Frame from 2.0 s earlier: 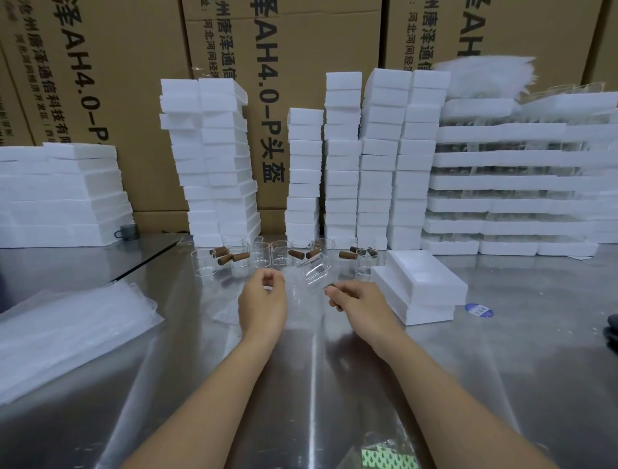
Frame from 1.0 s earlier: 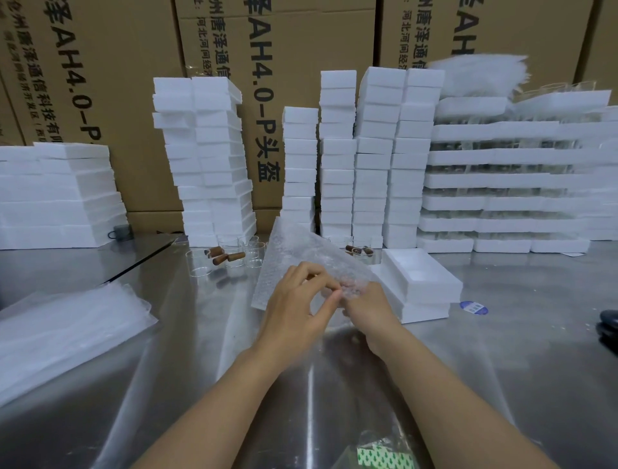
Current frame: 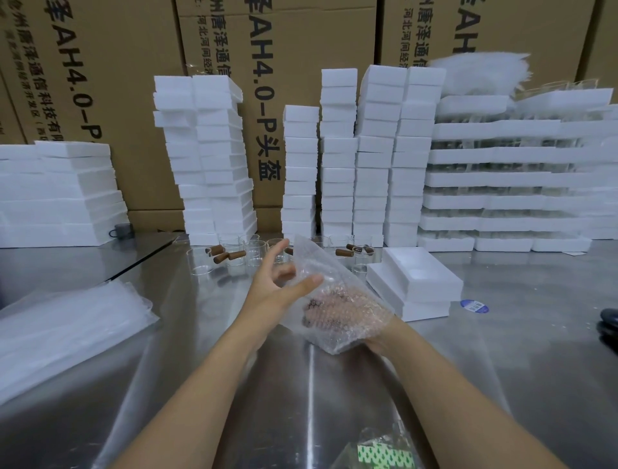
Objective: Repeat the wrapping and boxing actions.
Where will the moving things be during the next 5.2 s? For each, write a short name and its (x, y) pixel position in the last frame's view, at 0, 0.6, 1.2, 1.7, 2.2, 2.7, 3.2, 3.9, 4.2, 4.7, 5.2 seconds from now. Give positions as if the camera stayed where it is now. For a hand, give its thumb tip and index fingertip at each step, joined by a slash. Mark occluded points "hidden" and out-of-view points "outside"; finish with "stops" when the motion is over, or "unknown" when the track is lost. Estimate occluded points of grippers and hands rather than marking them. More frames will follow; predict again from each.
glass cup with wooden handle: (313, 299) (308, 298) (305, 305) (302, 297) (291, 289) (297, 293) (298, 291) (297, 291) (298, 286) (300, 287) (294, 281)
clear bubble wrap bag: (330, 298) (327, 297) (334, 302) (322, 295) (309, 285) (318, 285) (310, 279) (310, 278) (314, 269) (317, 266) (310, 261)
left hand: (324, 275)/(291, 237) (306, 272)/(299, 248) (327, 281)/(322, 275) (314, 268)/(306, 282) (289, 248)/(290, 256) (305, 263)/(305, 274) (292, 257)/(301, 267) (292, 257)/(297, 273) (286, 251)/(299, 265) (294, 254)/(304, 263) (290, 251)/(292, 259)
right hand: (335, 302)/(328, 299) (340, 310)/(339, 309) (335, 309)/(331, 305) (325, 307)/(318, 304) (314, 272)/(358, 232) (340, 266)/(339, 253) (315, 282)/(322, 257) (310, 287)/(331, 259) (310, 293)/(311, 299) (309, 288)/(308, 293) (310, 285)/(308, 287)

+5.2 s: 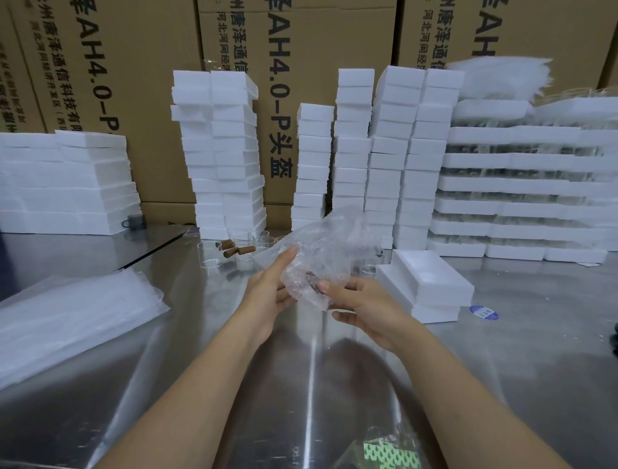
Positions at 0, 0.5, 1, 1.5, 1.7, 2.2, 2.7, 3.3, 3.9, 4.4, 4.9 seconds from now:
glass cup with wooden handle: (304, 278) (313, 286) (311, 292) (310, 302) (309, 301) (317, 300) (306, 286) (302, 275) (311, 292) (284, 274) (279, 258)
clear bubble wrap bag: (321, 259) (326, 268) (326, 270) (318, 293) (316, 292) (315, 291) (304, 280) (298, 271) (308, 292) (284, 274) (279, 258)
white foam box half: (433, 278) (433, 278) (433, 278) (433, 278) (433, 278) (433, 278) (433, 278) (433, 278) (433, 278) (435, 278) (358, 252)
white foam box half: (417, 305) (417, 305) (417, 305) (417, 305) (417, 305) (417, 305) (417, 305) (417, 305) (417, 305) (417, 305) (338, 293)
left hand: (301, 248)/(302, 256) (316, 264)/(312, 269) (316, 272)/(312, 275) (319, 281)/(323, 284) (318, 281)/(319, 282) (328, 284)/(325, 281) (312, 265)/(310, 268) (305, 259)/(300, 262) (332, 282)/(317, 278) (285, 254)/(285, 260) (262, 236)/(284, 248)
right hand: (320, 283)/(317, 285) (334, 280)/(333, 271) (332, 271)/(367, 238) (323, 292)/(323, 289) (330, 272)/(321, 284) (335, 284)/(340, 297) (338, 273)/(325, 269) (317, 288)/(327, 272) (329, 299)/(320, 287) (380, 279)/(394, 267) (365, 279)/(355, 262)

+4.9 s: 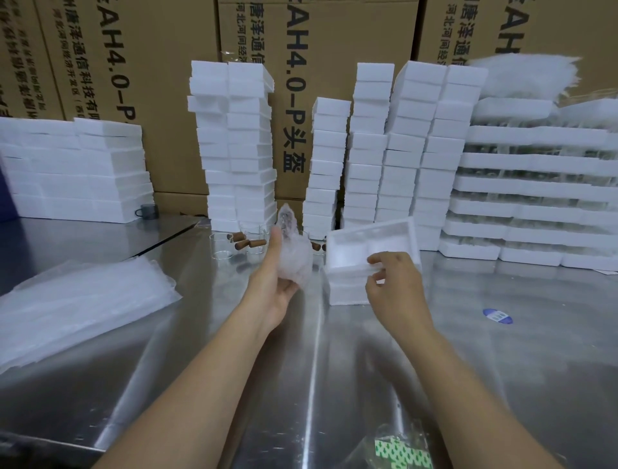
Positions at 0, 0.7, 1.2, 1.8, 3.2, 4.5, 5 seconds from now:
glass cup with wooden handle: (293, 251) (273, 235) (251, 233) (297, 256) (306, 277) (307, 288) (309, 289)
clear bubble wrap bag: (293, 251) (274, 235) (251, 233) (297, 254) (306, 276) (304, 285) (307, 287)
white foam box half: (373, 249) (375, 253) (329, 280) (308, 303) (320, 294) (323, 308) (323, 308)
white foam box half: (355, 288) (374, 281) stops
left hand: (277, 229)/(297, 242) (251, 215)/(274, 224) (231, 209)/(250, 234) (301, 236)/(285, 256) (315, 266)/(316, 259) (316, 294)/(308, 268) (323, 275)/(327, 271)
right hand: (378, 276)/(369, 259) (378, 259)/(376, 252) (334, 286)/(330, 278) (310, 296)/(310, 286) (365, 279)/(367, 278) (329, 290)/(324, 288) (327, 289)/(325, 285)

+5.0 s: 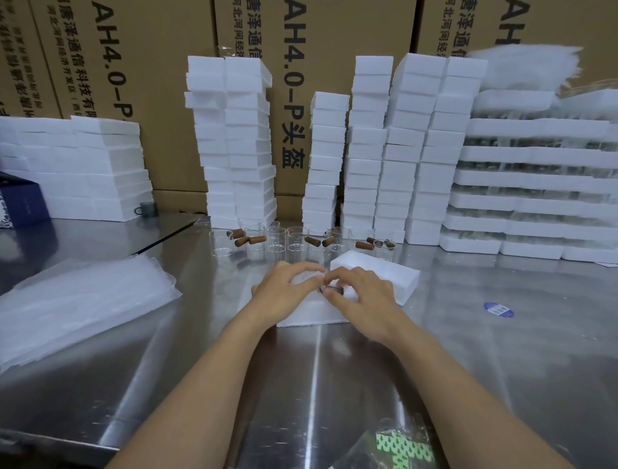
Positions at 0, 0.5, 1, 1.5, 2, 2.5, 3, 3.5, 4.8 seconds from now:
white foam box half: (379, 274) (378, 274) (364, 208) (327, 231) (327, 219) (329, 230) (322, 271) (321, 279) (332, 260)
left hand: (323, 271)/(327, 266) (315, 269)/(315, 275) (299, 252)/(303, 246) (307, 251)/(300, 206) (310, 235)/(278, 194) (291, 218)/(272, 212) (294, 249)/(282, 278) (295, 255)/(284, 268) (298, 251)/(301, 257)
right hand: (327, 285)/(325, 281) (396, 294)/(400, 279) (380, 248)/(384, 242) (348, 269)/(364, 252) (356, 244)/(386, 202) (383, 230)/(382, 209) (368, 251)/(373, 285) (363, 265)/(375, 286) (367, 269)/(366, 265)

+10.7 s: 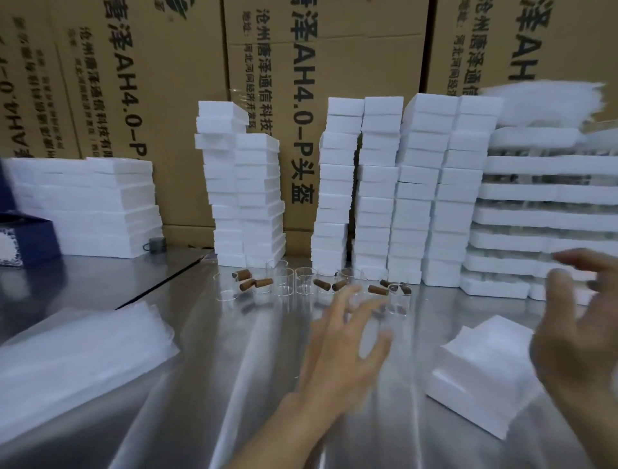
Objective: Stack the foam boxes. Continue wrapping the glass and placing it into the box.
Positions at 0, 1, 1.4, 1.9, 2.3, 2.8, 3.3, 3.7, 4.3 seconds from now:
clear bubble wrap bag: (77, 363) (56, 363) (101, 301) (292, 346) (294, 366) (292, 358) (290, 358) (286, 360) (286, 360)
glass cup with wooden handle: (399, 300) (399, 300) (399, 300) (399, 300) (399, 300) (399, 300) (401, 305) (408, 320) (384, 304)
left hand: (389, 331)/(388, 302) (134, 331)/(116, 335) (116, 304)/(116, 289) (326, 362)/(336, 345) (310, 351)/(319, 334) (333, 377)/(332, 342) (341, 374)/(339, 337) (348, 338)/(349, 317) (362, 319)/(369, 319)
right hand: (565, 270)/(557, 265) (366, 377)/(362, 347) (364, 375)/(364, 349) (373, 367)/(378, 347) (374, 369)/(379, 348) (387, 330)/(392, 306) (399, 313)/(405, 296) (404, 329)/(413, 326) (386, 324)/(393, 308)

